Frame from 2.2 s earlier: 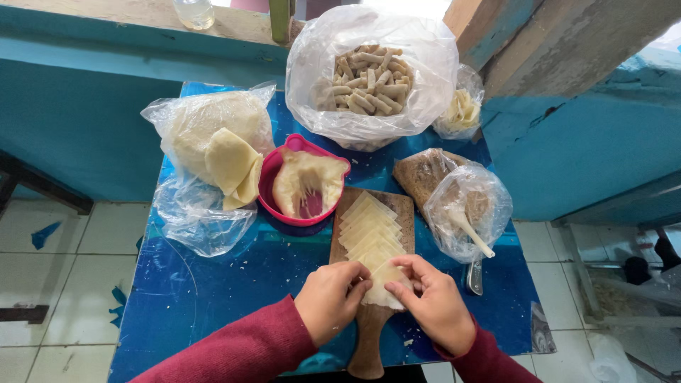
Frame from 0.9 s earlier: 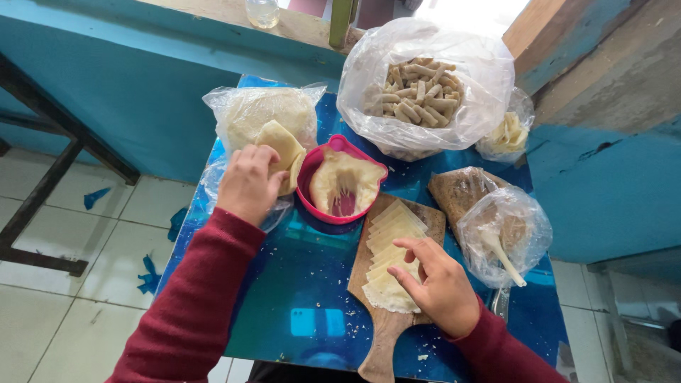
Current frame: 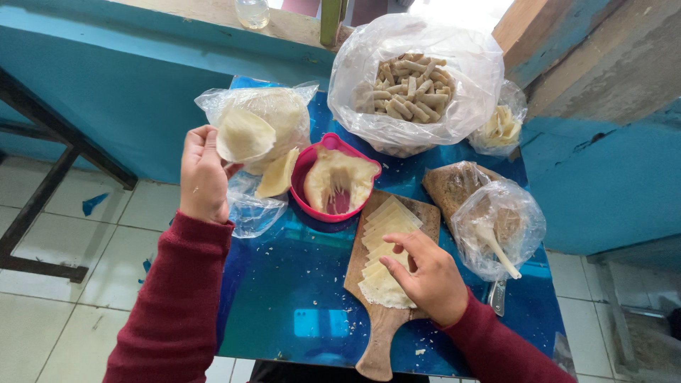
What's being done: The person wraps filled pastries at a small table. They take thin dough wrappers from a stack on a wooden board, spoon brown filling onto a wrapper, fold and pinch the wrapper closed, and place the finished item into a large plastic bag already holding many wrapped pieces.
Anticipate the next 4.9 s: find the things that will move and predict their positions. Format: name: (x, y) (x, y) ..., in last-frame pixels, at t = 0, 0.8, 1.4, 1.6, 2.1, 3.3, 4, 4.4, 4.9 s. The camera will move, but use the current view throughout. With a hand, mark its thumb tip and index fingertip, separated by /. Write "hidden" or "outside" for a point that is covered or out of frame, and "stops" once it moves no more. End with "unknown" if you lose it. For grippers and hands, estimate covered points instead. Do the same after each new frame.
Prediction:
small stack of dough wrappers: (245, 135) (347, 238) (258, 171) stops
thin dough wrapper: hidden hidden (398, 239) (387, 247) (383, 245) (381, 235) (425, 236) (393, 270) (392, 294)
left hand: (211, 133)/(220, 130) (341, 220)/(350, 223) (311, 184)/(310, 181) (384, 256)/(379, 253) (383, 261)/(379, 255) (377, 255)/(380, 232) (346, 239)/(352, 247) (384, 281)/(378, 287) (380, 295)/(362, 297)
right hand: (382, 261)/(385, 238) (371, 243)/(369, 238) (416, 244)/(417, 233) (393, 259)/(392, 245) (395, 259)/(400, 228) (387, 260)/(385, 240) (466, 223)/(450, 220) (419, 268)/(416, 267) (411, 300)/(418, 293)

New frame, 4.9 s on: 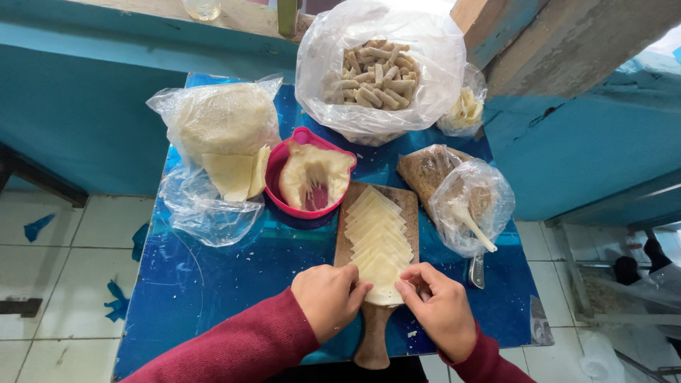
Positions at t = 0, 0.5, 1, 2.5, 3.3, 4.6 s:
thin dough wrapper: hidden hidden (365, 298) (387, 295) stops
left hand: (369, 286)/(351, 290) (370, 281)/(349, 287) (368, 267)/(376, 270) (377, 296)/(379, 288) (367, 291)/(361, 272) (151, 150)/(165, 142)
right hand: (399, 285)/(406, 278) (402, 289)/(415, 267) (382, 298)/(376, 288) (393, 312)/(393, 283) (399, 292)/(402, 287) (312, 237)/(320, 171)

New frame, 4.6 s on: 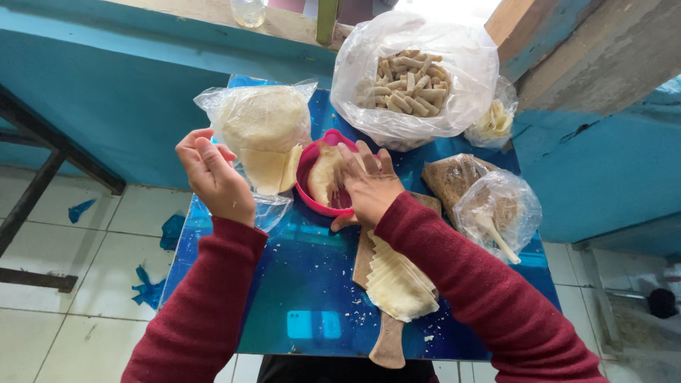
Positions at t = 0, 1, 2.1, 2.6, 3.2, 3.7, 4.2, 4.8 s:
left hand: (200, 140)/(211, 135) (386, 277)/(384, 230) (383, 268)/(378, 222) (380, 272)/(376, 222) (381, 273)/(377, 222) (380, 273)/(376, 222) (377, 270)/(373, 221) (375, 270)/(373, 220)
right hand: (336, 235)/(347, 171) (440, 286)/(404, 271) (432, 276)/(390, 260) (439, 232)/(403, 211) (445, 233)/(400, 220) (399, 207)/(373, 184) (359, 192)/(345, 184) (431, 232)/(396, 215)

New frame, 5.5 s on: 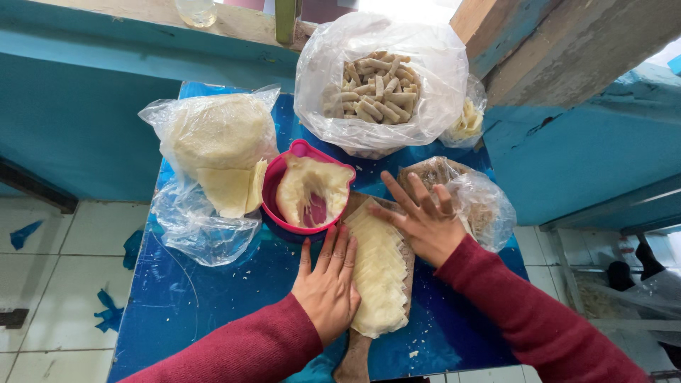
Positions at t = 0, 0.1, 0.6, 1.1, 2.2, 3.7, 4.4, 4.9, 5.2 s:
right hand: (409, 213)/(373, 199) (411, 207)/(378, 188) (405, 211)/(368, 196) (411, 214)/(383, 194) (394, 225)/(369, 204) (422, 249)/(389, 222) (419, 293)/(372, 275) (421, 292)/(378, 267) (420, 305)/(381, 293)

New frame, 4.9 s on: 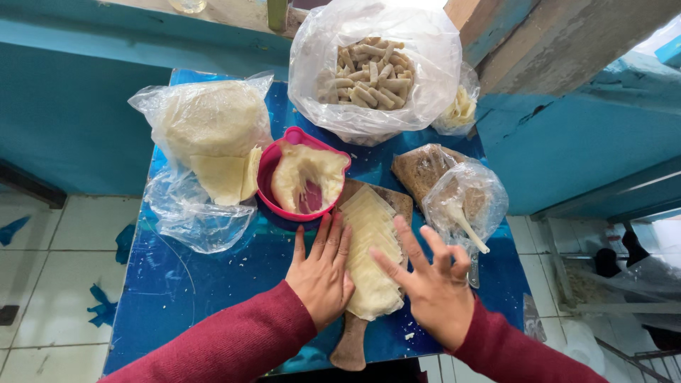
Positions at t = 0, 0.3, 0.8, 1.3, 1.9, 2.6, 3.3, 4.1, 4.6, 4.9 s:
right hand: (416, 275)/(374, 251) (416, 288)/(377, 276) (420, 259)/(380, 235) (415, 231)/(376, 211) (403, 223)/(367, 207) (408, 202)/(377, 181) (421, 230)/(391, 208) (429, 245)/(399, 237) (422, 294)/(387, 277) (411, 301)/(371, 279)

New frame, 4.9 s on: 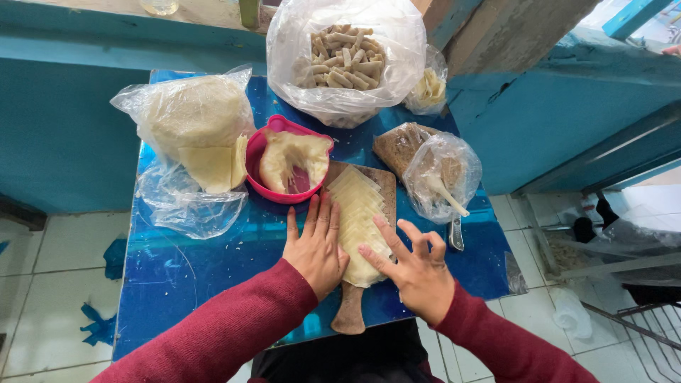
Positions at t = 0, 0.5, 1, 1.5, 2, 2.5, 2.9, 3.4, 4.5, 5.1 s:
small white plastic spoon: (447, 196) (447, 196) (452, 194) (457, 172) (464, 181) (461, 180) (442, 221) (392, 253) (447, 195) (451, 200)
thin dough wrapper: (364, 268) (364, 268) (364, 268) (364, 268) (364, 268) (364, 268) (364, 268) (364, 268) (364, 268) (379, 261)
left hand: (343, 250)/(333, 204) (341, 248)/(334, 201) (345, 242)/(339, 197) (348, 243)/(341, 198) (357, 251)/(345, 219) (357, 271)/(347, 255) (359, 271)/(349, 257) (351, 264)/(339, 259) (355, 261)/(352, 261) (370, 261)/(368, 247)
right hand: (402, 264)/(362, 247) (442, 247)/(431, 237) (464, 208)/(455, 190) (460, 170)/(457, 164) (487, 177)/(476, 174) (486, 179)/(475, 175) (481, 222)/(470, 218) (424, 261)/(416, 254) (454, 220)/(458, 203) (398, 264)/(406, 263)

